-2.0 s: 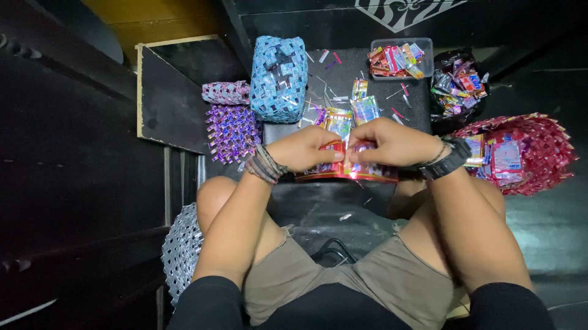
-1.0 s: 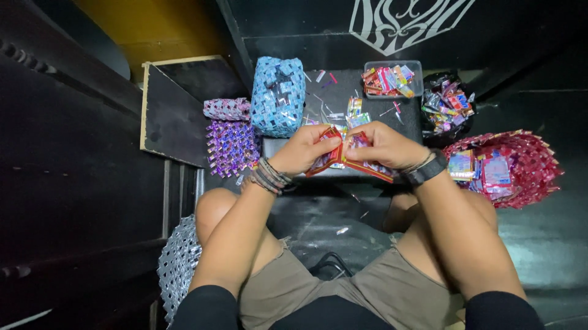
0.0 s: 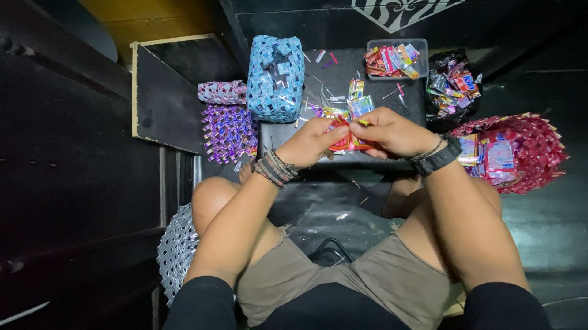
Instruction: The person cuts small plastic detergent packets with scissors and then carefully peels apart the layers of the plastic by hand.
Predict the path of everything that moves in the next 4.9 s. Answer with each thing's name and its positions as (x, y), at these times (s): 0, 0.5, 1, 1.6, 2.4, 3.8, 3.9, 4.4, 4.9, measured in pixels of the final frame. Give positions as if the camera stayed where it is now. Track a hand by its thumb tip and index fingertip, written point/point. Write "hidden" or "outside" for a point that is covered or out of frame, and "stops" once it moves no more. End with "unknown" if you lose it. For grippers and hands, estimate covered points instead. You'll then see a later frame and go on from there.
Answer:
red Klin detergent packet: (338, 136) (324, 114) (280, 89) (271, 78) (295, 78) (309, 78) (318, 78) (334, 97) (310, 78)
red detergent packet: (363, 138) (350, 124) (358, 93) (331, 84) stops
left hand: (344, 130)/(340, 145) (324, 103)/(332, 121) (265, 80)/(276, 81) (264, 75)/(270, 78) (280, 74)/(290, 75) (296, 80)/(325, 62) (312, 85)/(343, 70) (338, 107)/(329, 101) (313, 87)/(311, 99)
right hand: (355, 129)/(368, 146) (355, 94)/(345, 112) (375, 73)/(372, 72) (346, 125)/(353, 129) (342, 141)/(352, 133) (351, 76)/(335, 86) (352, 81)/(344, 79) (361, 83)/(358, 84) (349, 118)/(356, 109)

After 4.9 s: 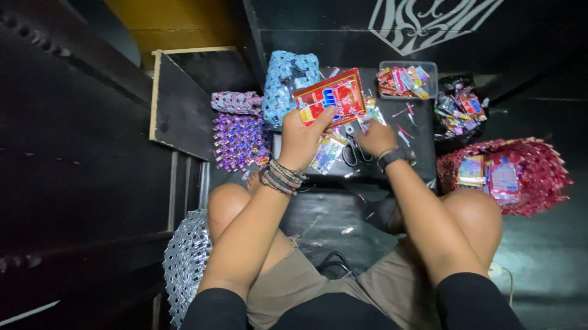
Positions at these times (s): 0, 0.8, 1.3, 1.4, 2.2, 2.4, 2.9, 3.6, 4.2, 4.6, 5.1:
red Klin detergent packet: (331, 99) (319, 89) (331, 94) (338, 101) (313, 90) (313, 88) (317, 93) (317, 93) (318, 112) (324, 122) (328, 126)
black-handled scissors: (353, 144) (356, 131) (410, 79) (403, 86) (375, 131) (365, 138) (368, 137) (368, 140) stops
left hand: (333, 107)/(330, 118) (323, 97)/(321, 107) (337, 103)/(334, 112) (343, 112)/(339, 119) (326, 103)/(319, 104) (326, 101)/(316, 101) (330, 107)/(315, 102) (329, 106)/(317, 101) (324, 112)/(316, 99) (328, 120)/(322, 122) (332, 120)/(326, 124)
right hand: (359, 135)/(365, 126) (357, 148)/(367, 132) (385, 109)/(394, 84) (376, 117)/(389, 90) (367, 155)/(370, 127) (362, 168)/(364, 138) (364, 160)/(365, 135) (362, 157)/(361, 135) (366, 168)/(363, 143) (370, 171)/(364, 148) (371, 171)/(365, 147)

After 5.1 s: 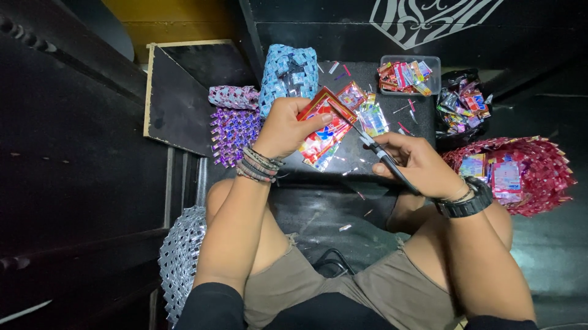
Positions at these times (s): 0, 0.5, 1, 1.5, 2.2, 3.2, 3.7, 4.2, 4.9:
red Klin detergent packet: (325, 124) (327, 125) (329, 127) (330, 129) (332, 129) (316, 98) (316, 92) (317, 88) (324, 83)
black-handled scissors: (368, 141) (367, 140) (366, 139) (367, 139) (367, 139) (357, 143) (354, 142) (357, 139) (368, 151)
left hand: (329, 118)/(324, 122) (331, 120)/(326, 121) (332, 122)/(329, 122) (336, 126)/(333, 124) (339, 125)/(336, 126) (318, 100)/(310, 91) (313, 90)/(306, 90) (311, 90)/(303, 84) (315, 87)/(307, 83)
right hand: (370, 170)/(363, 145) (370, 170)/(363, 144) (369, 168)/(363, 146) (368, 168)/(366, 146) (367, 163)/(362, 139) (361, 156)/(371, 141) (359, 155)/(369, 132) (359, 155)/(370, 131) (353, 105)/(350, 105)

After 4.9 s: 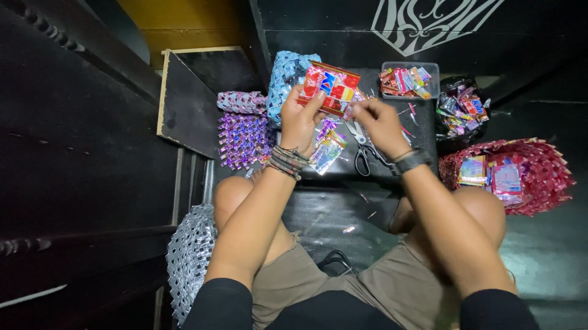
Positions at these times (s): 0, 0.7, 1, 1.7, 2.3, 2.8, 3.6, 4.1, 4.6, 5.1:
red Klin detergent packet: (329, 89) (359, 112) (362, 107) (373, 106) (381, 103) (372, 120) (376, 119) (374, 133) (394, 126) (370, 132)
left hand: (321, 92)/(313, 88) (356, 112)/(354, 116) (358, 109)/(352, 109) (349, 105)/(338, 94) (359, 115)/(359, 112) (361, 146)/(376, 136) (366, 157)/(375, 132) (373, 168)/(379, 153) (366, 153)/(385, 131) (366, 133)/(362, 132)
right hand: (356, 110)/(353, 110) (377, 102)/(381, 130) (379, 107)/(390, 86) (384, 110)/(380, 109) (399, 105)/(390, 109) (375, 144)/(374, 143) (384, 135)/(377, 141) (375, 152)/(374, 160) (395, 144)/(393, 146) (385, 136)/(385, 121)

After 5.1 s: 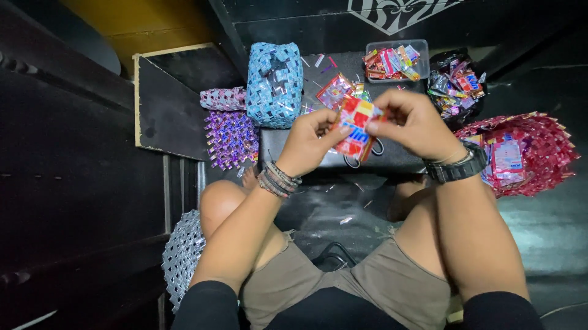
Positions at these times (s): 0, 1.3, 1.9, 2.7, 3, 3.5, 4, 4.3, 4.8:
left hand: (350, 131)/(346, 128) (338, 122)/(338, 112) (343, 123)/(342, 109) (347, 118)/(347, 122) (343, 117)/(344, 122) (346, 118)/(345, 124) (343, 116)/(344, 124) (340, 111)/(344, 120) (345, 116)/(346, 122)
right hand: (371, 131)/(370, 114) (371, 120)/(363, 124) (360, 111)/(359, 117) (356, 114)/(360, 114) (363, 105)/(362, 114) (365, 101)/(363, 115) stops

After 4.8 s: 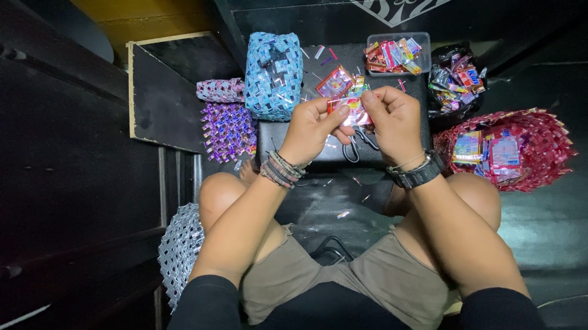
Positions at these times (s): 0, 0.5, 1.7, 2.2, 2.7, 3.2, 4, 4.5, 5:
red Klin detergent packet: (350, 112) (350, 111) (344, 114) (357, 111) (350, 109) (350, 110) (348, 106) (346, 98) (347, 102)
left hand: (345, 108)/(346, 114) (337, 98)/(346, 114) (329, 95)/(342, 111) (347, 110)/(350, 109) (344, 106)/(344, 125) (354, 117)/(348, 109) (336, 110)/(338, 101) (322, 104)/(334, 94) (336, 106)/(337, 100)
right hand: (366, 90)/(362, 105) (371, 89)/(364, 102) (364, 91)/(359, 109) (382, 86)/(369, 118) (359, 99)/(359, 106) (361, 96)/(361, 103) (344, 107)/(350, 104) (387, 86)/(375, 67) (358, 103)/(361, 72)

